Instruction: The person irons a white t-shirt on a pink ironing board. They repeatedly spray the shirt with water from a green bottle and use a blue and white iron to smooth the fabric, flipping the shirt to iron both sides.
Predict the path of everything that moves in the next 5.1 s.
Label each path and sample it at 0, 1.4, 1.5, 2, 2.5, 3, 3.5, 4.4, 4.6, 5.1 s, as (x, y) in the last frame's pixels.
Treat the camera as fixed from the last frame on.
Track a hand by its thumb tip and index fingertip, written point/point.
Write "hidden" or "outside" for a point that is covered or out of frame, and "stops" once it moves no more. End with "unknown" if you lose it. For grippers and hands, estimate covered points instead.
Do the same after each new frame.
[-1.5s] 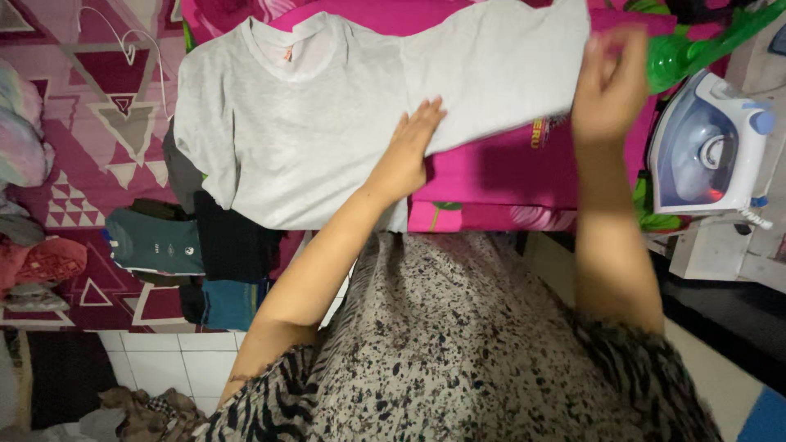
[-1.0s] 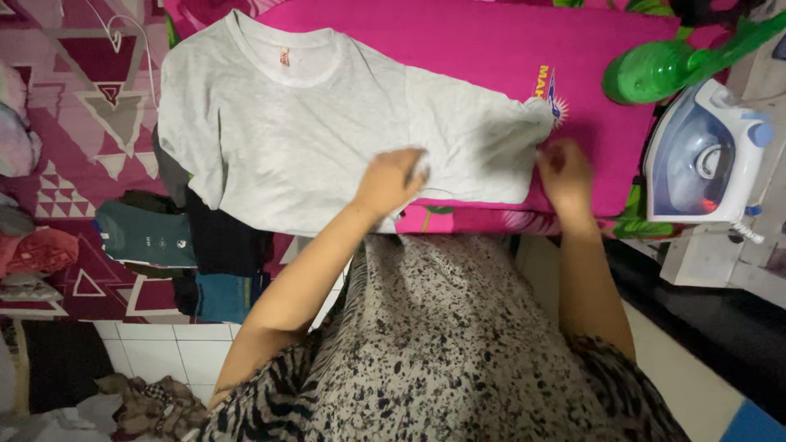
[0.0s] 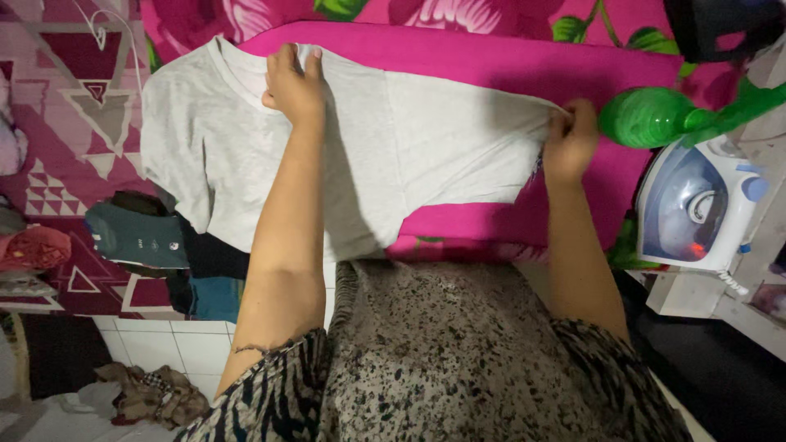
white t-shirt: (334, 153) (319, 140) (310, 140) (314, 149) (319, 156) (323, 154) (297, 163) (321, 151) stops
left hand: (320, 53)/(300, 48) (357, 164)/(354, 152) (360, 158)/(356, 147) (392, 214)/(406, 198) (426, 236)/(447, 211) (441, 241)/(462, 213) (336, 69)/(320, 65) (497, 234)/(509, 225) (499, 233)/(507, 225) (498, 238)/(509, 232)
right hand: (556, 113)/(566, 110) (511, 197)/(515, 197) (512, 197)/(516, 197) (514, 199)/(519, 202) (518, 157)/(525, 157) (443, 79)/(447, 78) (441, 81)/(445, 80) (530, 135)/(538, 127) (532, 129)/(539, 124) (546, 117)/(548, 112)

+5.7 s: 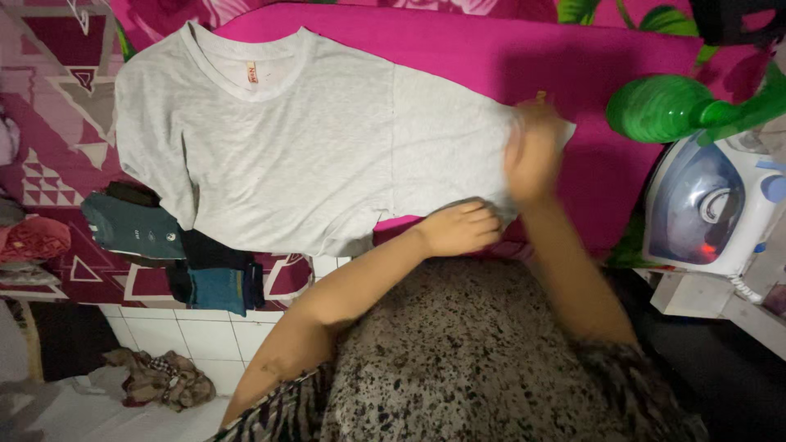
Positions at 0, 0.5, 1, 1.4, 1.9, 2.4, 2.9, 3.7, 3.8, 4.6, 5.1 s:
green spray bottle: (678, 110) (678, 110) (616, 184) (481, 271) (495, 313) (670, 146) stops
blue and white iron: (710, 206) (710, 206) (710, 206) (710, 206) (710, 206) (710, 206) (711, 205) (467, 214) (457, 214) (456, 235) (536, 186)
left hand: (482, 242)/(498, 231) (463, 255)/(493, 231) (456, 251)/(478, 227) (407, 264)/(424, 242) (392, 267)/(406, 244) (469, 243)/(487, 218) (485, 241)/(500, 216) (371, 215)/(368, 192) (364, 215)/(362, 190) (369, 230)/(372, 201) (398, 198)/(407, 173)
right hand: (513, 128)/(518, 110) (586, 147)/(628, 141) (607, 153)/(650, 114) (468, 232)/(473, 199) (471, 269)/(479, 243) (678, 122)/(760, 103) (716, 208)/(753, 196) (473, 220)/(474, 197) (465, 219)/(463, 195) (453, 240)/(468, 210) (525, 184)/(551, 169)

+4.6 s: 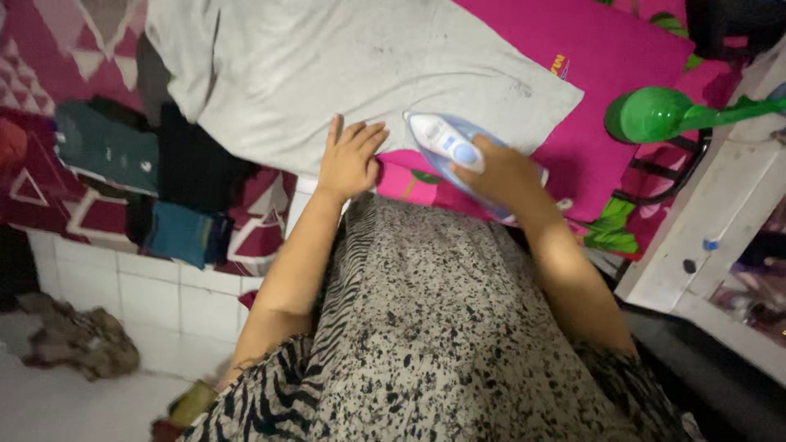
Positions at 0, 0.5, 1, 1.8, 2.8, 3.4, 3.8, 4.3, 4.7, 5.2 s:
blue and white iron: (467, 160) (543, 132) (518, 175) (532, 137) (509, 125) (511, 84) (482, 82) (456, 28) outside outside
left hand: (376, 161)/(386, 131) (410, 135)/(425, 112) (459, 90)/(477, 76) (498, 43)/(504, 27) (463, 8)/(461, 1) outside outside outside outside outside
right hand: (461, 170)/(477, 149) (534, 131)/(557, 126) (519, 168)/(541, 185) (542, 121)/(560, 132) (502, 122)/(520, 111) (504, 89)/(523, 76) (474, 86)/(499, 81) (450, 26)/(469, 7) outside outside

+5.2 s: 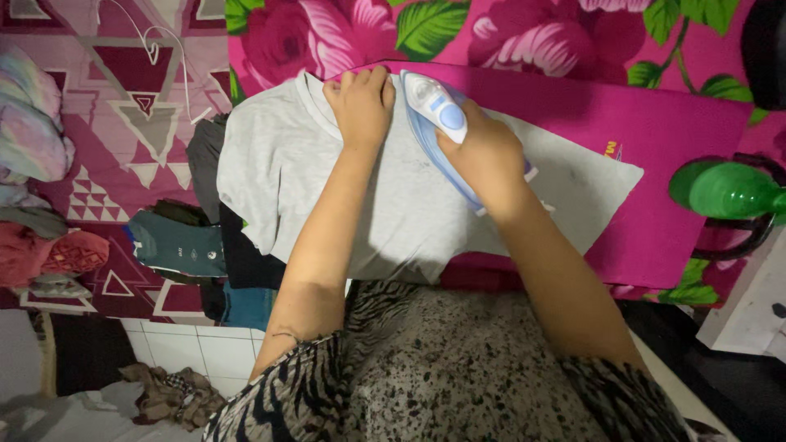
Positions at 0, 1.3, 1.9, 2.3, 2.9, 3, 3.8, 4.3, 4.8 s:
blue and white iron: (448, 133) (426, 134) (438, 174) (409, 135) (450, 148) (446, 135) (530, 187) (502, 241) (491, 262)
left hand: (389, 81)/(384, 75) (342, 112)/(331, 89) (316, 93)/(306, 86) (311, 90)/(300, 81) (398, 172)/(393, 145) (399, 171)/(393, 143) (455, 256)/(457, 238) (448, 253)/(450, 239) (413, 219)/(417, 191)
right hand: (445, 127)/(459, 114) (418, 134)/(436, 119) (431, 177)/(458, 144) (405, 148)/(415, 119) (450, 152)/(473, 125) (443, 138)/(468, 110) (523, 190)/(542, 175) (498, 240)/(518, 228) (487, 269)/(505, 249)

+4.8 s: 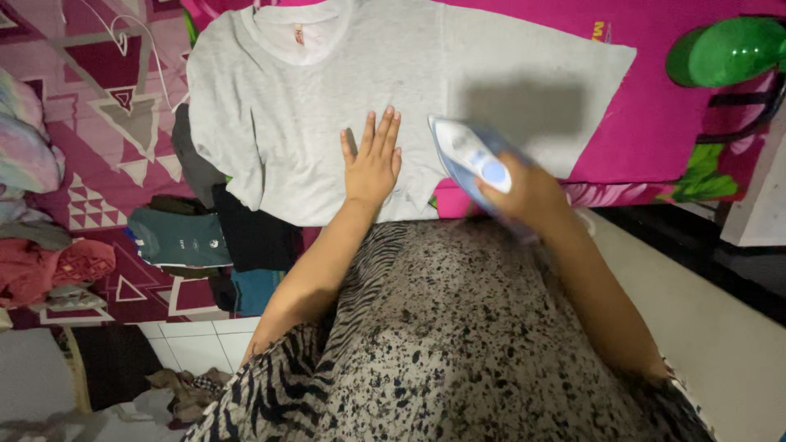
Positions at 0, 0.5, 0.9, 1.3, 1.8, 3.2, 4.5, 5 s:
white t-shirt: (368, 104) (368, 104) (368, 104) (368, 104) (368, 104) (368, 104) (299, 163) (316, 143)
blue and white iron: (481, 172) (497, 61) (511, 170) (596, 112) (546, 182) (772, 124) stops
left hand: (397, 151)/(396, 116) (395, 150)/(394, 116) (396, 150)/(396, 115) (396, 148)/(394, 113) (406, 146)/(402, 106) (398, 15)/outside (297, 175)/(290, 168) (301, 25)/(289, 9)
right hand: (477, 178)/(494, 157) (487, 63)/(515, 42) (504, 188)/(514, 156) (599, 101)/(629, 95) (541, 195)/(549, 175) (657, 123)/(670, 107) (419, 183)/(409, 174) (396, 134)/(396, 128)

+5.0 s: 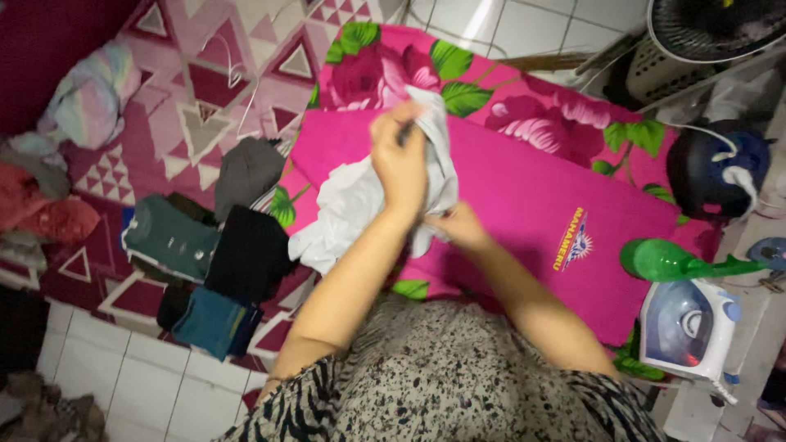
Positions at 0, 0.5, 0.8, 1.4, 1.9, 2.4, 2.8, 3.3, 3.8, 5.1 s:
white t-shirt: (368, 196) (551, 48) (461, 124) (475, 119) (512, 131) (451, 178) (452, 180) (446, 185) stops
green spray bottle: (669, 262) (669, 262) (669, 262) (669, 262) (669, 262) (669, 262) (669, 262) (669, 262) (611, 277) (671, 239)
right hand: (425, 218)/(426, 215) (626, 110)/(635, 104) (586, 240)/(584, 235) (627, 206)/(624, 211) (660, 231)/(662, 219) (545, 301)/(539, 289) (544, 232)/(562, 224) (623, 273)/(654, 283) (606, 258)/(614, 242) (674, 271)/(742, 252)

